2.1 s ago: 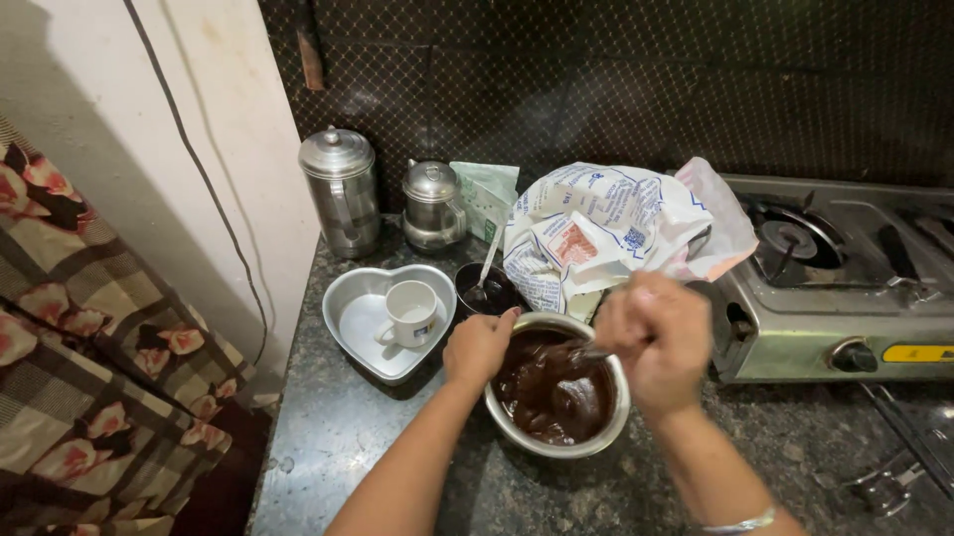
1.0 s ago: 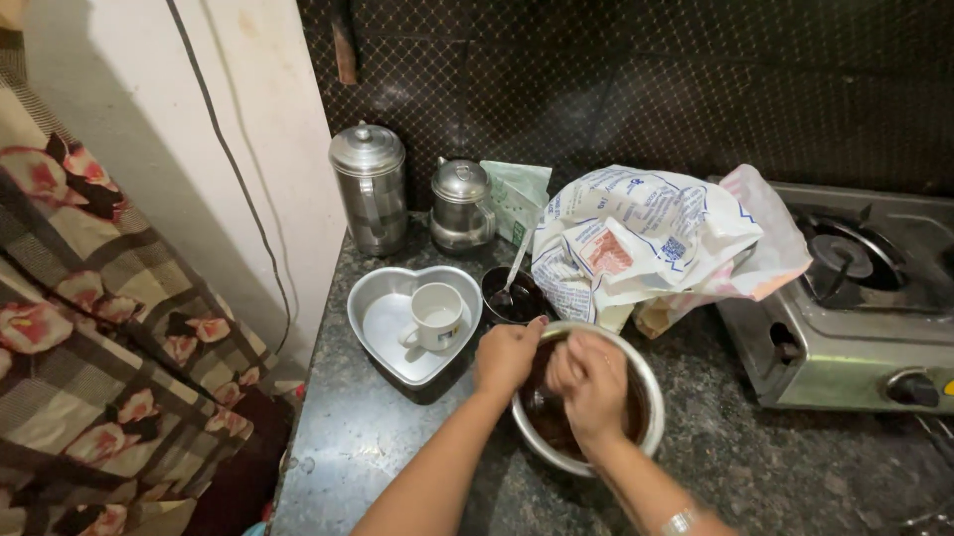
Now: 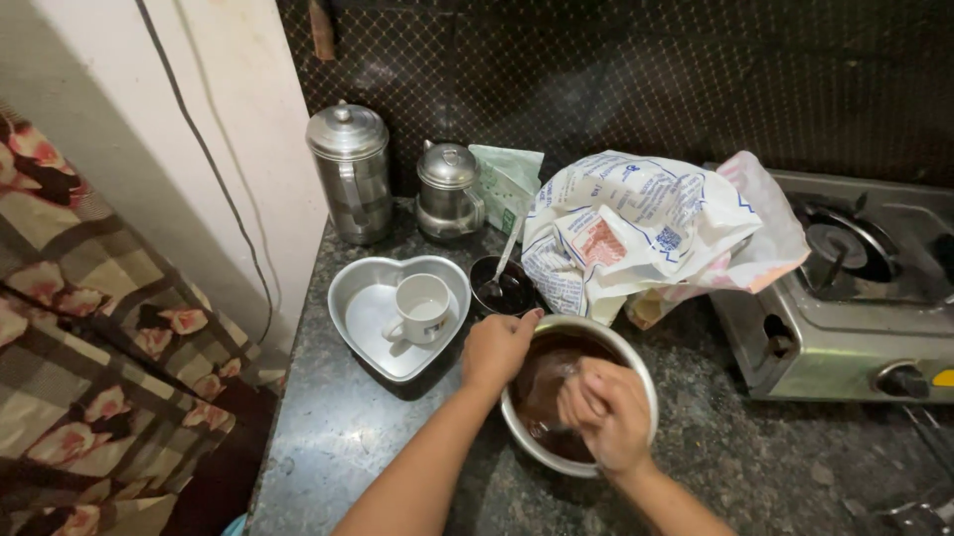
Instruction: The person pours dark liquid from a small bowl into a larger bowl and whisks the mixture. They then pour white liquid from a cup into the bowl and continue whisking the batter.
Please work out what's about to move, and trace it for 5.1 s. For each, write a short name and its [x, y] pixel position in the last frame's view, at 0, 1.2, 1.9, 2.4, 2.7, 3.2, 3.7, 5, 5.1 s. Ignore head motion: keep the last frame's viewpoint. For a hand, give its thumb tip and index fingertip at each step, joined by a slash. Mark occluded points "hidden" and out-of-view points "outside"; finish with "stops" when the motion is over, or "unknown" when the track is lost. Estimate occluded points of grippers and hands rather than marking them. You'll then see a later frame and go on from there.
steel wire whisk: [560, 409] [620, 421] [614, 400] [594, 400] [611, 393] [625, 384] [627, 375] [546, 346] [549, 374]
right hand: [596, 373]/[605, 407] [637, 366]/[642, 397] [626, 333]/[620, 357] [603, 335]/[618, 371] [638, 345]/[636, 378] [663, 326]/[650, 362] [665, 311]/[654, 353] [581, 284]/[582, 318] [585, 316]/[589, 353]

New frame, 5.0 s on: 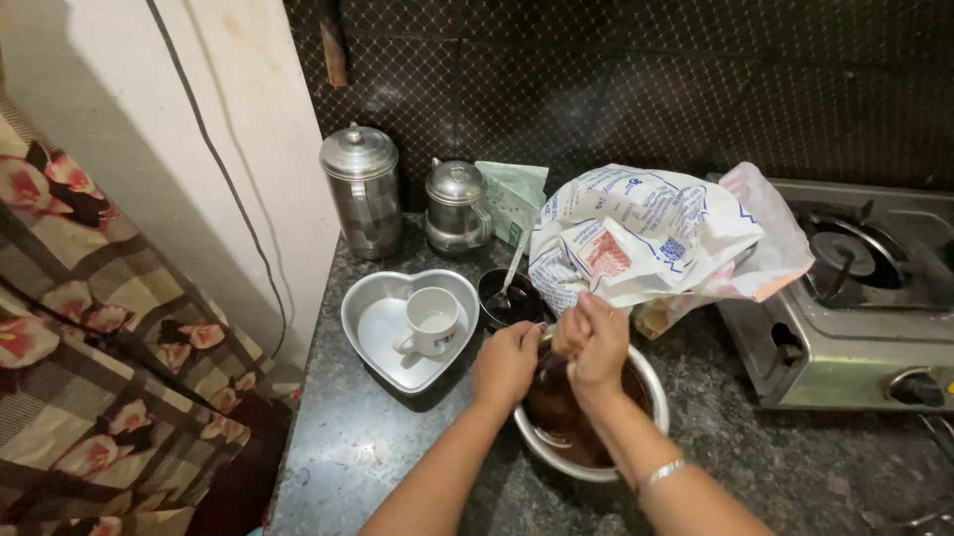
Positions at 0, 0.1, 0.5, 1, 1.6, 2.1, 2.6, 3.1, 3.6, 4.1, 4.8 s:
steel wire whisk: [556, 357] [559, 385] [636, 382] [568, 398] [577, 338] [615, 429] [641, 358] [650, 371] [613, 367] [631, 399] [666, 339]
left hand: [539, 326]/[538, 331] [541, 327]/[539, 332] [552, 331]/[551, 336] [554, 328]/[549, 336] [552, 333]/[551, 335] [551, 330]/[548, 333] [545, 337]/[533, 346] [539, 340]/[525, 358] stops
right hand: [589, 295]/[591, 329] [594, 327]/[599, 364] [665, 321]/[669, 357] [603, 352]/[614, 386] [592, 281]/[598, 311] [646, 384]/[657, 422] [713, 295]/[703, 337] [677, 290]/[695, 339] [601, 345]/[616, 346] [630, 387]/[624, 400] [662, 333]/[642, 344]

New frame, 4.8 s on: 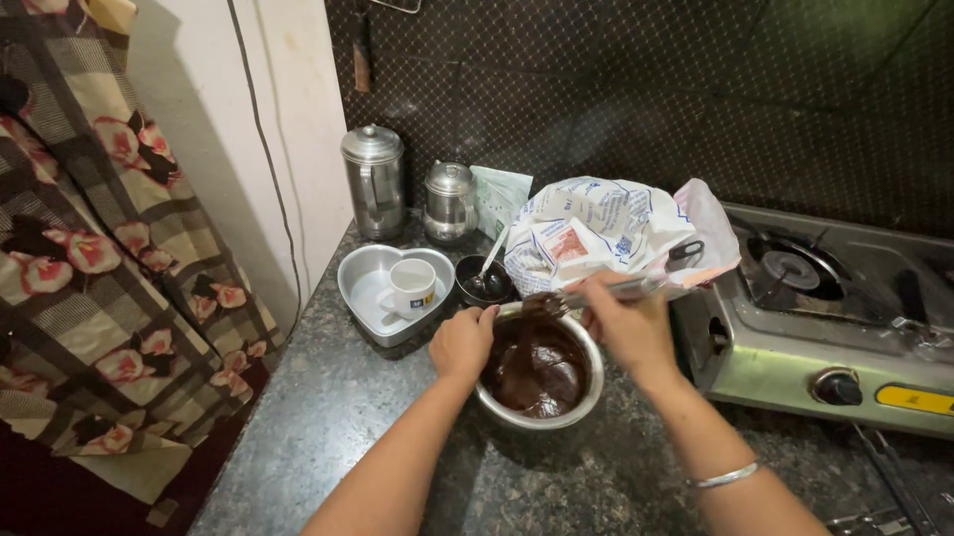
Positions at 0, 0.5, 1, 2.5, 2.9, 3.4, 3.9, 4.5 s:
steel wire whisk: [584, 298] [558, 327] [567, 361] [557, 368] [537, 314] [574, 350] [559, 331] [543, 342]
right hand: [580, 292]/[566, 302] [555, 303]/[552, 313] [560, 357]/[559, 368] [547, 355]/[543, 373] [540, 300]/[537, 309] [568, 334]/[562, 350] [554, 304]/[560, 316] [529, 334]/[552, 344]

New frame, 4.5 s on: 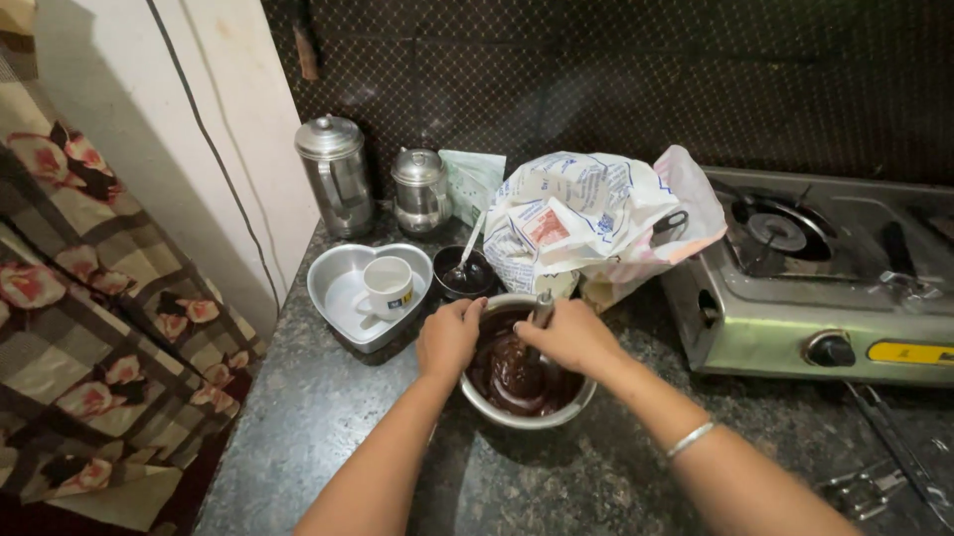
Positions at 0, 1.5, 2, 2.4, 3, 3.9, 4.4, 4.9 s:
steel wire whisk: [532, 335] [583, 305] [589, 318] [585, 311] [589, 318] [619, 326] [609, 333] [609, 326]
right hand: [516, 328]/[542, 335] [596, 276]/[579, 298] [602, 292]/[593, 309] [602, 284]/[593, 301] [611, 293]/[603, 308] [639, 308]/[631, 321] [633, 313]/[620, 323] [632, 311]/[619, 322]

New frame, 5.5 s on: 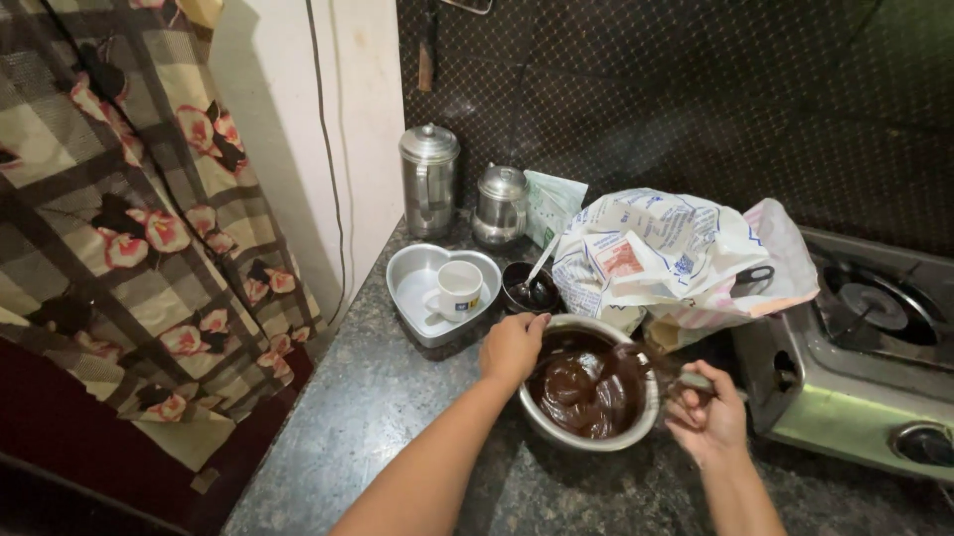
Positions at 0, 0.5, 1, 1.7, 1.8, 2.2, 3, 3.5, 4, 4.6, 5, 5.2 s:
steel wire whisk: [674, 374] [677, 370] [665, 378] [662, 372] [664, 362] [666, 334] [629, 348] [613, 384] [573, 356] [590, 326] [608, 390] [634, 359]
right hand: [704, 363]/[693, 370] [709, 363]/[697, 369] [689, 364]/[674, 371] [687, 349]/[672, 362] [685, 340]/[671, 353] [697, 308]/[680, 319] [634, 331]/[632, 341] [597, 386]/[603, 392] [565, 341]/[558, 353] [589, 312]/[583, 321] [593, 379]/[590, 397] [627, 346]/[622, 360]

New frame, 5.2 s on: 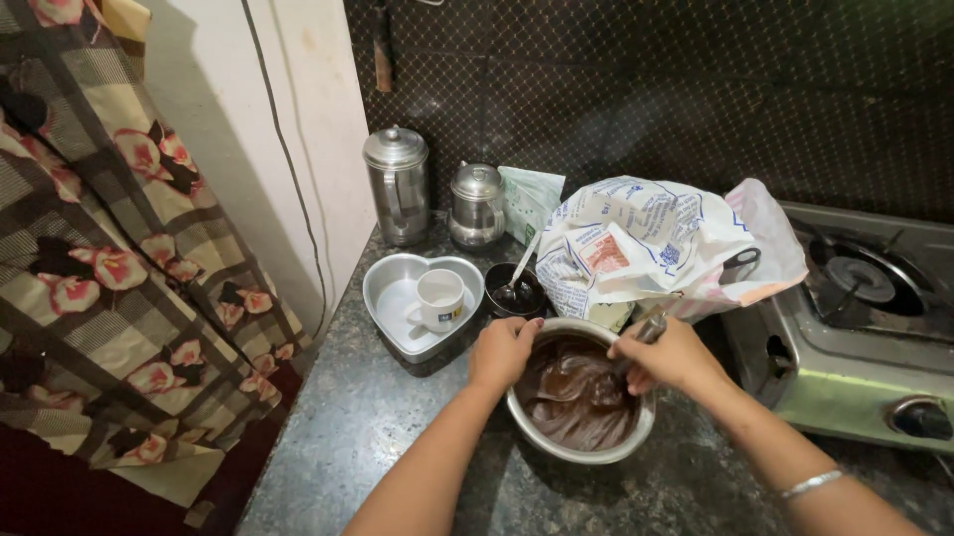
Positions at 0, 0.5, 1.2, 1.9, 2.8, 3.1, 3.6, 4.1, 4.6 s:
steel wire whisk: [630, 354] [563, 360] [638, 315] [609, 347] [629, 336] [590, 370] [589, 352] [591, 348] [597, 351]
left hand: [539, 320]/[531, 335] [537, 318]/[533, 327] [543, 321]/[534, 334] [544, 321]/[532, 334] [545, 324]/[532, 338] [546, 325]/[531, 341] [525, 304]/[516, 290] [465, 305]/[414, 281] [463, 309]/[424, 279]
right hand: [622, 342]/[618, 356] [560, 342]/[553, 360] [642, 299]/[632, 317] [598, 334]/[608, 345] [624, 307]/[632, 321] [576, 364]/[590, 363] [572, 353]/[587, 356] [576, 347]/[587, 350] [580, 349]/[592, 354]

